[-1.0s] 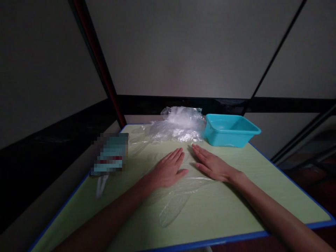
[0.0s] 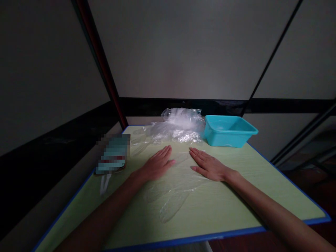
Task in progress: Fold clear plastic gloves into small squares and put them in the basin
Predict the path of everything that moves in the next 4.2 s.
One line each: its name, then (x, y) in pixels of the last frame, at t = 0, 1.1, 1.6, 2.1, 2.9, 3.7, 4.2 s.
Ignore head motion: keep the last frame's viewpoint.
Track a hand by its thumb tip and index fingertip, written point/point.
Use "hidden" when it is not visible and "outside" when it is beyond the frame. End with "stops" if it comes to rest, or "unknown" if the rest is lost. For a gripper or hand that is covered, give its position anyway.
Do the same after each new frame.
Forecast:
left hand: (174, 162)/(171, 149) (169, 166)/(166, 149) (175, 173)/(171, 155) (176, 175)/(170, 154) (181, 180)/(184, 156) (191, 212)/(202, 185) unknown

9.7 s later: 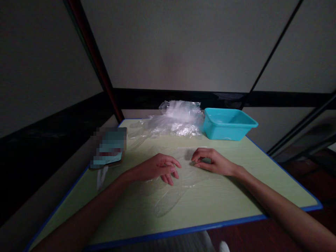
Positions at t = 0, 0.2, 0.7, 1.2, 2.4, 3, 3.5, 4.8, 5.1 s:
left hand: (178, 170)/(181, 170) (177, 164)/(179, 165) (179, 168)/(180, 168) (180, 170)/(181, 170) (176, 170)/(177, 161) (175, 166)/(177, 154) (183, 175)/(180, 175) (166, 155)/(168, 156) (162, 154)/(163, 152)
right hand: (196, 166)/(193, 165) (193, 184)/(189, 184) (186, 194)/(187, 193) (184, 194)/(189, 194) (189, 179)/(187, 183) (187, 182)/(185, 183) (185, 182)/(184, 180) (198, 173)/(194, 176) (200, 174)/(200, 180)

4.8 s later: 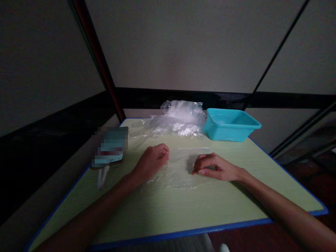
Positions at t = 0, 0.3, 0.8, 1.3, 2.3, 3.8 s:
clear plastic glove: (180, 168) (179, 168) (179, 169) (180, 173) (179, 175) (183, 175)
left hand: (168, 155)/(169, 156) (163, 154)/(165, 152) (163, 153)/(165, 148) (163, 153)/(166, 146) (172, 157)/(178, 145) (163, 146)/(164, 140)
right hand: (200, 174)/(195, 177) (202, 175)/(201, 182) (201, 180)/(201, 186) (199, 192)/(197, 195) (194, 222)/(177, 202) (197, 153)/(191, 150)

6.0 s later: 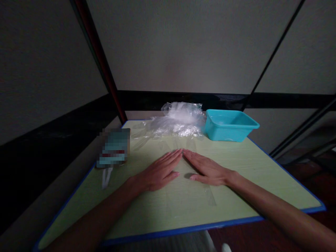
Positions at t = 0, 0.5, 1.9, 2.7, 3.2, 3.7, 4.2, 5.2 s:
left hand: (180, 173)/(184, 155) (161, 139)/(179, 145) (161, 140)/(179, 150) stops
right hand: (192, 181)/(183, 154) (195, 150)/(183, 144) (215, 200)/(218, 203) (222, 204)/(223, 211) stops

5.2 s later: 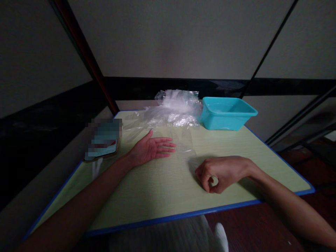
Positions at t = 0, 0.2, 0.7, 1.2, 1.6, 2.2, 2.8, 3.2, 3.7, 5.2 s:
clear plastic glove: (178, 160) (179, 160) (178, 160) (178, 160) (178, 161) (178, 161) (177, 161) (176, 162) (174, 159) (175, 144)
left hand: (154, 130)/(173, 141) (154, 130)/(173, 141) (154, 130)/(172, 141) (154, 131)/(172, 141) (155, 130)/(173, 141) (155, 131)/(172, 141) (152, 130)/(171, 140) (158, 135)/(178, 152) (162, 141)/(182, 163) (163, 138)/(163, 135)
right hand: (214, 191)/(214, 197) (215, 190)/(215, 197) (215, 187)/(213, 195) (209, 187)/(204, 190) (210, 188)/(202, 189) (204, 188)/(199, 187) (199, 182)/(194, 182) (197, 175)/(190, 172) (194, 163)/(188, 154) (190, 137)/(190, 128)

